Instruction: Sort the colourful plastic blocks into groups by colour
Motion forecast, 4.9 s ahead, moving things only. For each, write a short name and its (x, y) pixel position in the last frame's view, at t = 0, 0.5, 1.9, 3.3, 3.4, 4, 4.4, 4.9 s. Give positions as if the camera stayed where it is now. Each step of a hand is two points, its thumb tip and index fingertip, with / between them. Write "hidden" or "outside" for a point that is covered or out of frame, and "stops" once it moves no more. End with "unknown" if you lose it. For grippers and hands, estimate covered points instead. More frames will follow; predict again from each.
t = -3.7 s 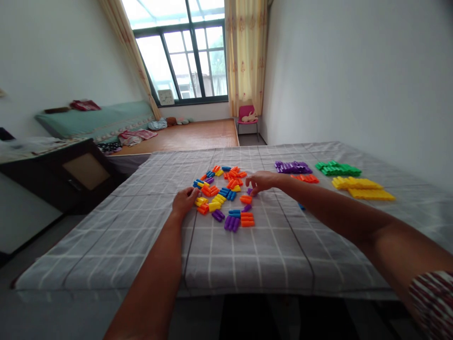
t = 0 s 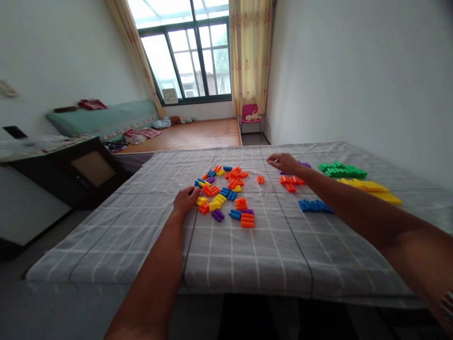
purple plastic block: (248, 212) (248, 212) (303, 159) hidden hidden hidden hidden hidden
purple plastic block: (217, 215) (217, 215) (217, 215) (298, 159) (301, 158) (307, 165) (308, 164) hidden
right hand: (268, 163)/(269, 160) (245, 202)/(247, 203) (289, 156)/(290, 153) (297, 159)/(298, 154) (301, 158)/(302, 153) (309, 163)/(307, 163) (308, 164)/(309, 165) (269, 165)/(266, 165)

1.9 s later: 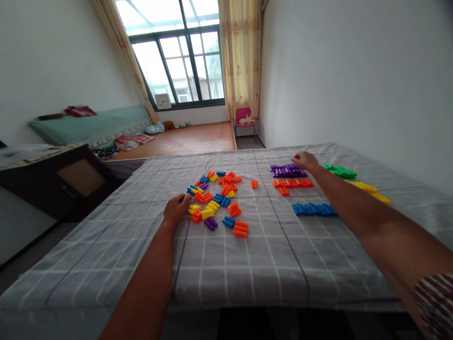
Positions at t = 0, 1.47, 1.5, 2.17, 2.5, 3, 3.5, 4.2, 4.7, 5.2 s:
purple plastic block: (211, 224) (290, 162) (294, 161) (300, 167) (301, 167) hidden hidden hidden hidden hidden
purple plastic block: (204, 187) (204, 187) (204, 187) (204, 187) (204, 187) (204, 187) (202, 187) (228, 177) (292, 165) hidden
right hand: (282, 159)/(283, 156) (289, 162)/(290, 157) (294, 161)/(294, 156) (302, 166)/(299, 166) (301, 166)/(301, 168) (262, 170)/(259, 169) (206, 192)/(200, 188) (228, 178)/(225, 173) (293, 166)/(293, 162) (252, 178)/(251, 177)

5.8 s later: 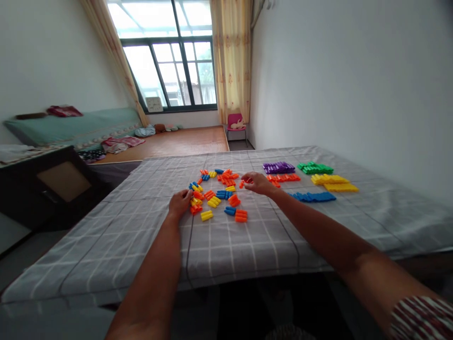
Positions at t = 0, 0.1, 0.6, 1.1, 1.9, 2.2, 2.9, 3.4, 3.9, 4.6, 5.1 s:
orange plastic block: (242, 184) (252, 181) (313, 177) (294, 174) (297, 175) (297, 175) hidden hidden hidden hidden hidden
left hand: (193, 191)/(193, 197) (192, 191)/(193, 197) (193, 196)/(194, 196) (190, 193)/(190, 194) (189, 195)/(190, 196) (191, 194)/(191, 195) (190, 194)/(192, 201) (192, 195)/(195, 201) (201, 180)/(204, 184) (204, 180)/(203, 179) unknown
right hand: (246, 186)/(242, 181) (259, 184)/(256, 180) (310, 177)/(308, 172) (296, 173)/(293, 169) (284, 180)/(276, 176) (259, 191)/(251, 187) (258, 195)/(252, 191) (259, 195)/(253, 192) stops

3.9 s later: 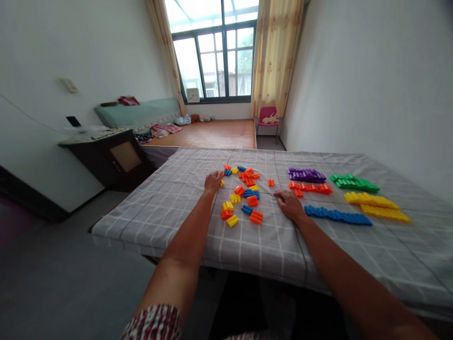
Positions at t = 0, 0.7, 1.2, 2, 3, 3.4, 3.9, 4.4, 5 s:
orange plastic block: hidden hidden hidden hidden hidden hidden (258, 182) (259, 181) (296, 180)
blue plastic block: (241, 168) (241, 168) hidden hidden (247, 178) stops
right hand: (279, 199)/(273, 195) (279, 200)/(273, 197) (279, 200)/(273, 197) (278, 199)/(272, 197) (279, 198)/(273, 197) (278, 198)/(273, 197) (278, 198)/(273, 197) (257, 182)/(258, 178) (293, 185)/(291, 176)

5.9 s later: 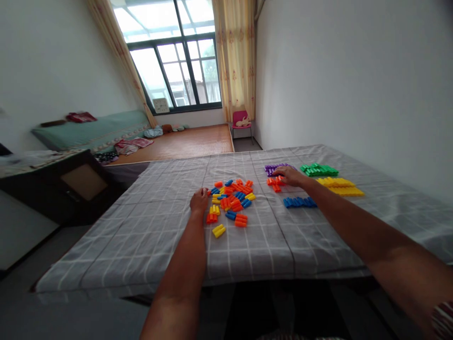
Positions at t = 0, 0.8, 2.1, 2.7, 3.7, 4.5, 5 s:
orange plastic block: (236, 206) (236, 206) (236, 206) (236, 206) (256, 199) (271, 180) (271, 179)
right hand: (279, 180)/(271, 177) (233, 202)/(236, 195) (290, 179)/(287, 176) (243, 201)/(236, 198) (258, 203)/(251, 196) (272, 182)/(267, 178) (230, 192)/(224, 187)

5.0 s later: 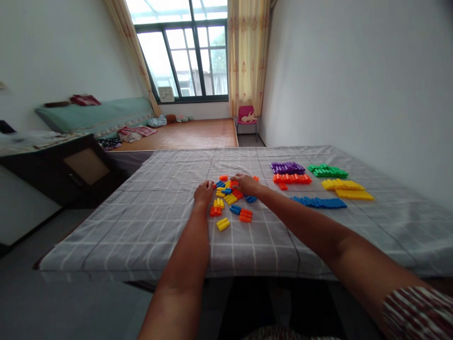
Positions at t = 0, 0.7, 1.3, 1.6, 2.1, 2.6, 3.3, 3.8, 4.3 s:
small orange plastic block: (256, 178) (256, 180) (267, 190) (266, 190) (296, 185) (293, 186) stops
right hand: (235, 187)/(230, 181) (258, 184)/(255, 182) (270, 188)/(258, 179) (272, 191)/(262, 187) (299, 186)/(294, 183) (296, 189)/(295, 186) (273, 189)/(268, 187) (240, 197)/(235, 187) (241, 195)/(243, 188)

